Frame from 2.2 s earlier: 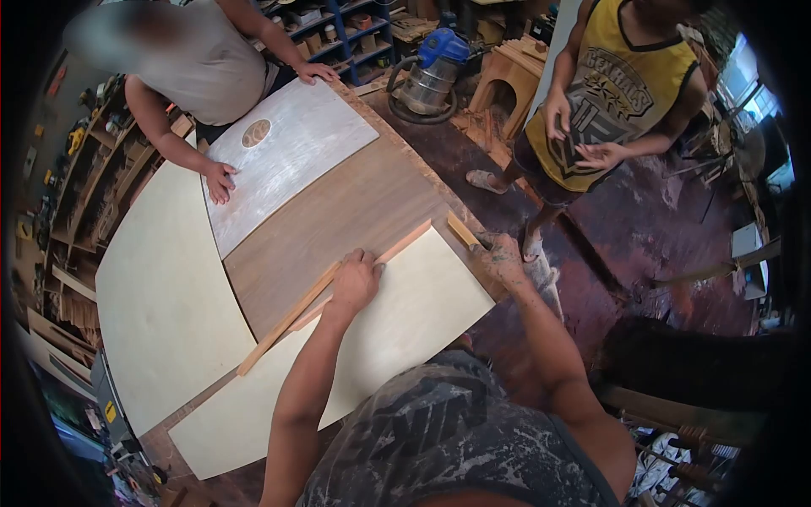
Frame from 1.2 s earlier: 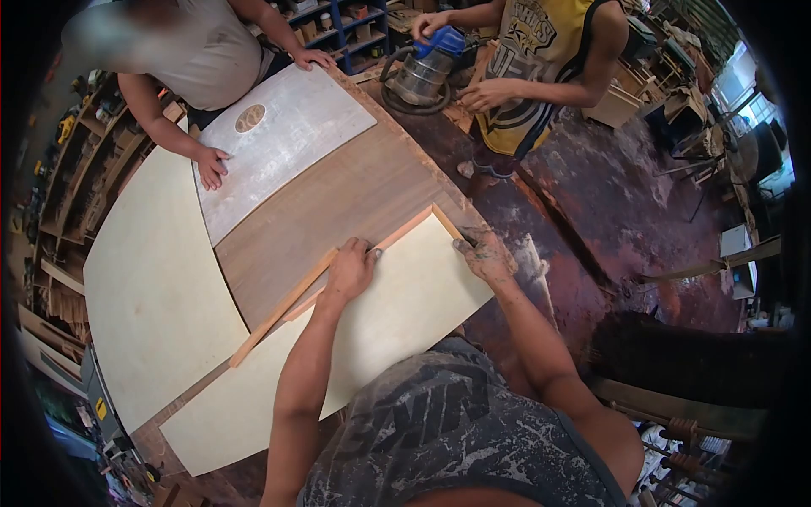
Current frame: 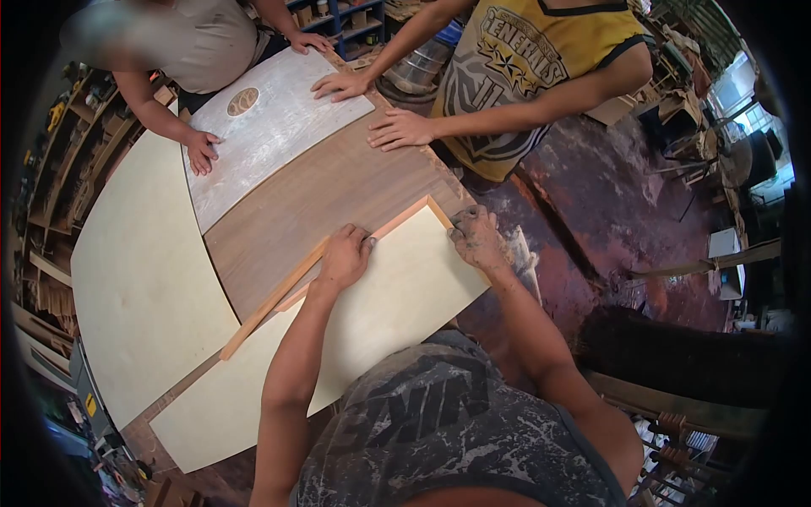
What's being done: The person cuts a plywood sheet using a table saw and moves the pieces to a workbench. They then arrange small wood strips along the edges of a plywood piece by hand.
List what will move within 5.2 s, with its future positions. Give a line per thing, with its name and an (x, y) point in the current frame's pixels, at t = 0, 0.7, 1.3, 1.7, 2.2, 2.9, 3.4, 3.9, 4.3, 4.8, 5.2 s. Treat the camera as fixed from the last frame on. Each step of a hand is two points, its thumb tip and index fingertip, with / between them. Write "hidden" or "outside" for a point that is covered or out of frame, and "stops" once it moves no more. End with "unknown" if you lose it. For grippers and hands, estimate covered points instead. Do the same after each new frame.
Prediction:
short mitered wood strip: (455, 233) (462, 242) (459, 244) stops
long mitered wood strip: (275, 298) (275, 298) (275, 298) (275, 298) (275, 298) (291, 294) (413, 375) (448, 376) (438, 368) (472, 364) (441, 354)
left hand: (370, 242)/(365, 237) (372, 242)/(367, 237) (392, 231)/(387, 224) (394, 229)/(389, 224) (324, 253)/(312, 234) (303, 287)/(298, 271) (416, 363)/(429, 375) (437, 408)/(437, 410) (416, 405)/(411, 387) (460, 416)/(470, 402) (417, 402)/(413, 380)
right hand: (454, 233)/(454, 217) (443, 228)/(438, 211) (440, 235)/(433, 218) (439, 232)/(435, 218) (452, 232)/(451, 215) (416, 304)/(418, 279) (441, 364)/(423, 344) (475, 358)/(470, 347) (465, 357)/(463, 337) (475, 377)/(465, 351) (477, 366)/(486, 343)

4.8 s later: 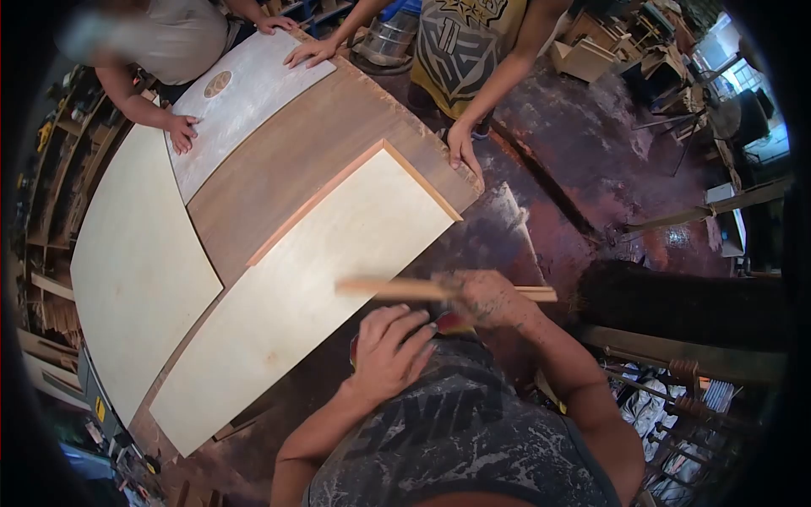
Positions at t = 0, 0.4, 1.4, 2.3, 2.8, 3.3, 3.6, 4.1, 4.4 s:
long mitered wood strip: (446, 292) (415, 288) (392, 292) (393, 290) (393, 292) (399, 281) (399, 279) (394, 282) (392, 284)
left hand: (430, 340)/(433, 315) (390, 337)/(384, 313) (319, 209)/(314, 189) stops
right hand: (447, 302)/(434, 273) (448, 289)/(456, 264) (413, 269)/(411, 268) (414, 265)/(417, 267) (415, 268)/(417, 266) (424, 257)/(426, 253) (419, 260)/(424, 255) (412, 266)/(420, 257) (456, 229)/(479, 214)

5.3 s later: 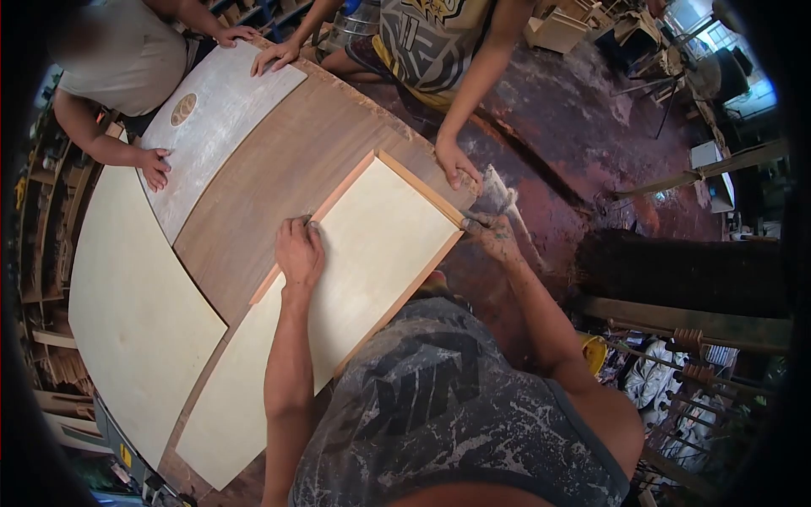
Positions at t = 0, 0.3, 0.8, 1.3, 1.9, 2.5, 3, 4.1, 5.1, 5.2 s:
left hand: (310, 224)/(306, 217) (310, 225)/(306, 219) (312, 227)/(308, 221) (314, 229)/(308, 220) (314, 219)/(308, 211) (339, 378)/(328, 359) (343, 371)/(343, 355) (338, 354)/(330, 337) (335, 230)/(319, 200) (339, 219)/(327, 189)
right hand: (463, 221)/(461, 212) (463, 224)/(461, 220) (463, 229)/(463, 228) (449, 222)/(450, 212) (425, 201)/(417, 188) (393, 174)/(387, 148) (386, 169)/(370, 152) (451, 241)/(452, 220) stops

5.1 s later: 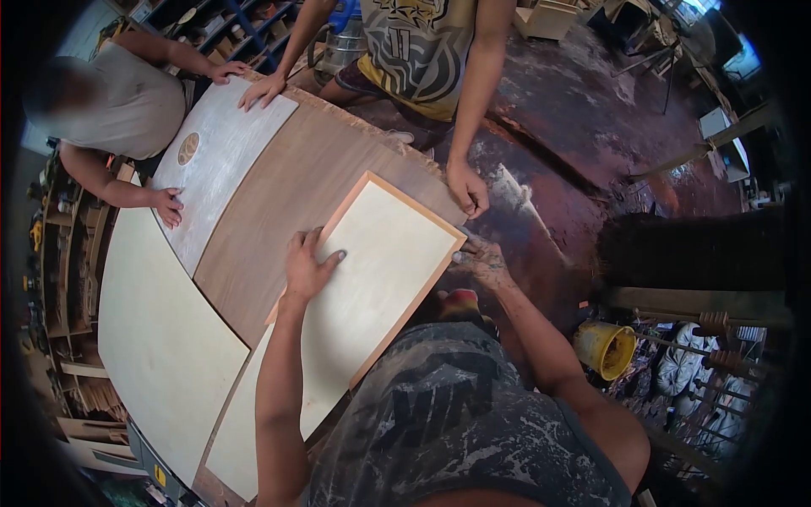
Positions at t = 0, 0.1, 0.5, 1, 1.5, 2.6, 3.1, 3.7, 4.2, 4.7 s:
long mitered wood strip: (314, 245) (314, 245) (319, 232) (312, 230) (314, 247) (304, 258) (312, 251) (316, 251) (315, 254) (310, 245)
left hand: (339, 252)/(321, 225) (341, 241)/(327, 214) (356, 190)/(363, 165) (364, 183)/(362, 168) (376, 173)/(362, 168) (380, 175)/(363, 174) (381, 177)/(363, 173) (376, 169)/(360, 175) (374, 171)/(365, 168) (361, 173)/(363, 167)

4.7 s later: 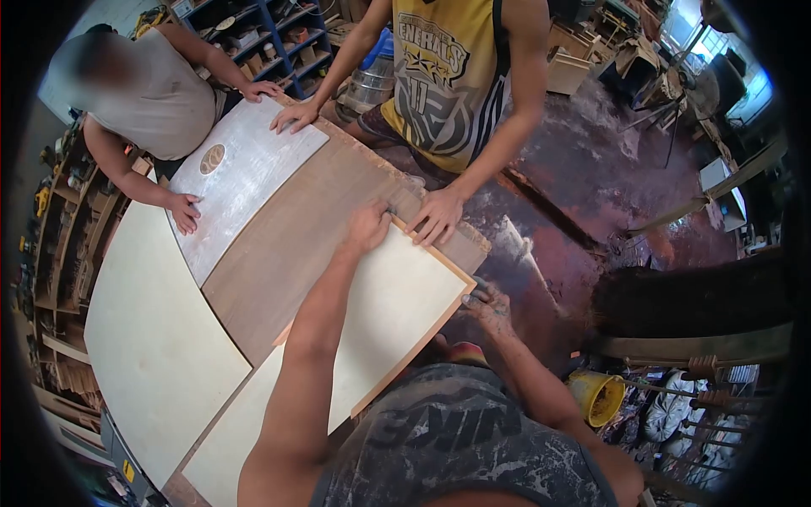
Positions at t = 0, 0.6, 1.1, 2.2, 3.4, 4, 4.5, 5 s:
long mitered wood strip: (324, 275) (327, 274) hidden (334, 280) (319, 293) (313, 297) (320, 291) (319, 290)
left hand: (385, 214)/(387, 208) (386, 222)/(387, 211) (389, 219)/(388, 212) (385, 236)/(376, 213) (303, 337)/(280, 317) (283, 344)/(273, 329) stops
right hand: (464, 295)/(469, 277) (463, 298)/(468, 280) (465, 294)/(468, 280) (468, 294)/(474, 275) (465, 314)/(471, 289) (405, 361)/(403, 350) (405, 365)/(407, 354) (403, 375)/(405, 353)

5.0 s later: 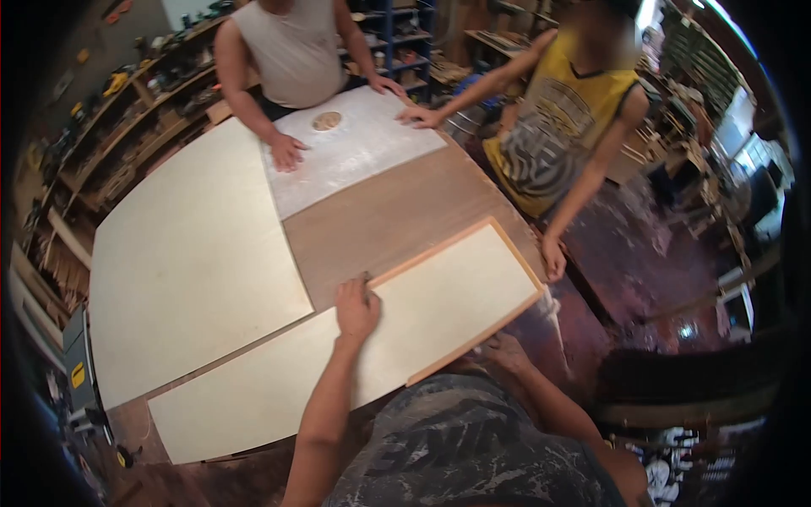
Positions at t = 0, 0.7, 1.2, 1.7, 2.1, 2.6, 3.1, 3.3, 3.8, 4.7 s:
short mitered wood strip: (518, 253) (515, 254) (517, 263) (517, 263) (521, 263) (508, 241) (474, 245) (431, 239) (418, 207) (407, 203)
long mitered wood strip: (419, 257) (429, 255) (426, 256) (420, 258) (417, 257) (422, 256) (422, 256) (422, 256) (409, 226) (405, 230)
long mitered wood strip: (479, 340) (487, 334) (485, 337) (482, 340) (484, 339) (478, 340) (479, 344) (475, 347) (471, 329) (398, 221)
left hand: (371, 296)/(364, 275) (437, 386)/(409, 355) (487, 341)/(478, 318) (488, 339)/(480, 322) (487, 341)/(481, 327) (485, 346)/(488, 332) (486, 349)/(490, 332) (489, 350)/(488, 334) (473, 342)/(475, 318) (443, 314)/(432, 302)
right hand: (477, 349)/(477, 335) (523, 257)/(526, 239) (463, 246)/(458, 231) (463, 246)/(458, 233) (468, 245)/(463, 228) (521, 256)/(525, 249) (493, 260)/(491, 243) (448, 255)/(448, 239) (436, 214)/(436, 205) (424, 206)/(418, 196)

